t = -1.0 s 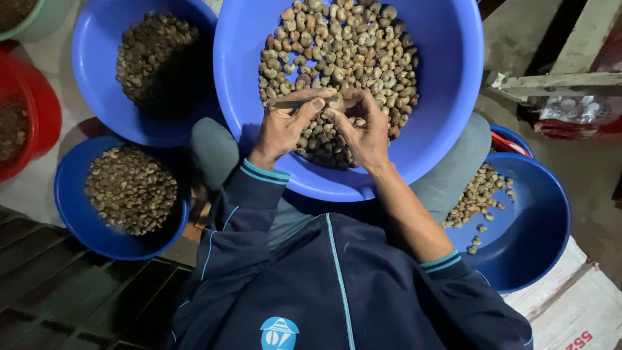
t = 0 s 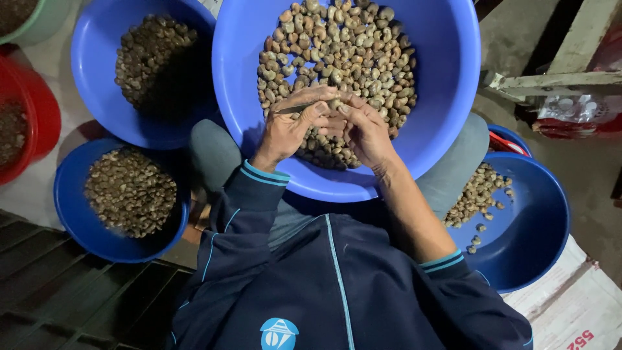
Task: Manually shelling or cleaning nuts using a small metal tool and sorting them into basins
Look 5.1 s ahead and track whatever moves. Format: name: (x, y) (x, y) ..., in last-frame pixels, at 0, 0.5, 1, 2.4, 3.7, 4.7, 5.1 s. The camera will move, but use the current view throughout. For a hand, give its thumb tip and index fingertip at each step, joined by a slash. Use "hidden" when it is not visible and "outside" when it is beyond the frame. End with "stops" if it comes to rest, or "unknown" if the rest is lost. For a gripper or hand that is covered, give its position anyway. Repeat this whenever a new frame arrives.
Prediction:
small metal knife: (292, 109) (293, 110) (295, 102) (286, 104) stops
cashew nut: (335, 103) (339, 105) (532, 148) hidden hidden hidden hidden
left hand: (323, 103)/(332, 92) (327, 101)/(335, 92) (321, 100)/(326, 90) (307, 99)/(307, 87) (307, 98)/(318, 88) (307, 100)/(317, 93) (310, 102)/(322, 95)
right hand: (341, 104)/(328, 88) (346, 107)/(334, 97) (542, 152)/(534, 140) (330, 85)/(332, 77) (329, 104)/(327, 87) (329, 107)/(328, 88) (326, 108)/(333, 88)

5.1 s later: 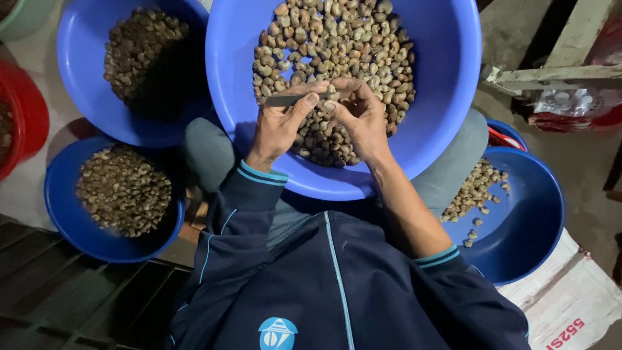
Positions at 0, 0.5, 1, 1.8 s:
small metal knife: (286, 100) (298, 105) (323, 109) (378, 133)
cashew nut: (330, 94) (366, 102) hidden hidden
left hand: (312, 96)/(324, 89) (325, 101)/(330, 96) (346, 110)/(348, 106) (359, 130)/(390, 103)
right hand: (328, 103)/(336, 82) (358, 110)/(372, 100) (504, 182)/(511, 182) (387, 155)/(382, 156)

